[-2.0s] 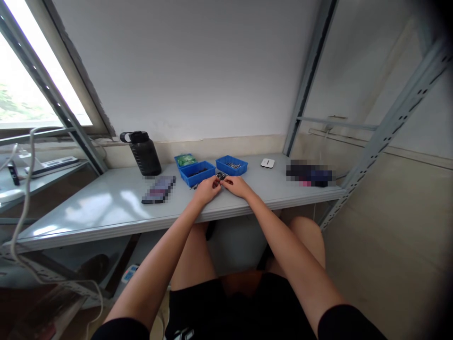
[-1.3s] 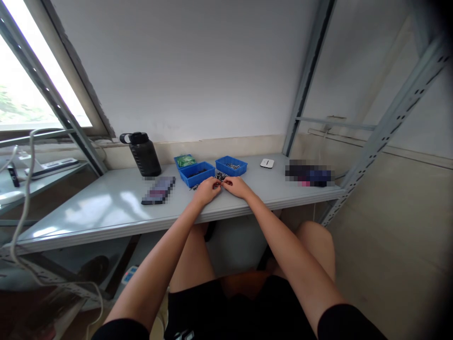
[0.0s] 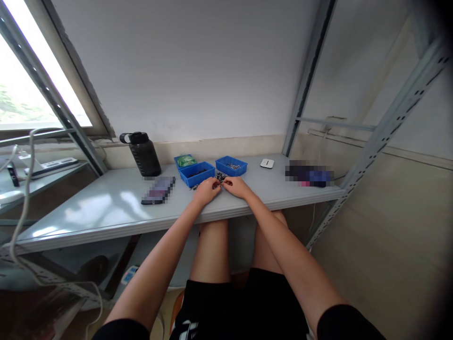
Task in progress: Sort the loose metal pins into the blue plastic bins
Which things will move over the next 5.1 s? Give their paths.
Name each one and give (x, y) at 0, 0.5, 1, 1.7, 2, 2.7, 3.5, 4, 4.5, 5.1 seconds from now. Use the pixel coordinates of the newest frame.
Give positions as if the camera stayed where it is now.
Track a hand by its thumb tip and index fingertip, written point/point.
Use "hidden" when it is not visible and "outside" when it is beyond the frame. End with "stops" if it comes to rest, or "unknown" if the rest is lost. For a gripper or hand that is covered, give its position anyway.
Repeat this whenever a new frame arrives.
small dark metal pin: (220, 182) (220, 182) (220, 183) (218, 182) (217, 182) (206, 169) hidden hidden hidden hidden

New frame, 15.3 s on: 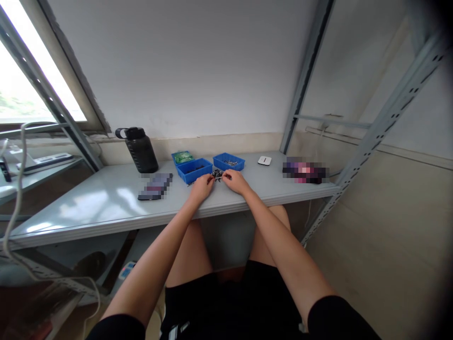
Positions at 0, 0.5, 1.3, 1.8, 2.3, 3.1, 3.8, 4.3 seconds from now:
small silver metal pin: (223, 175) (234, 161) hidden hidden hidden hidden hidden hidden
right hand: (223, 177)/(222, 180) (232, 171)/(232, 161) (224, 180)/(221, 173) (224, 177)/(223, 177) (224, 179)/(222, 177) (222, 176)/(219, 178) (218, 181)/(219, 181) (217, 181)/(220, 183)

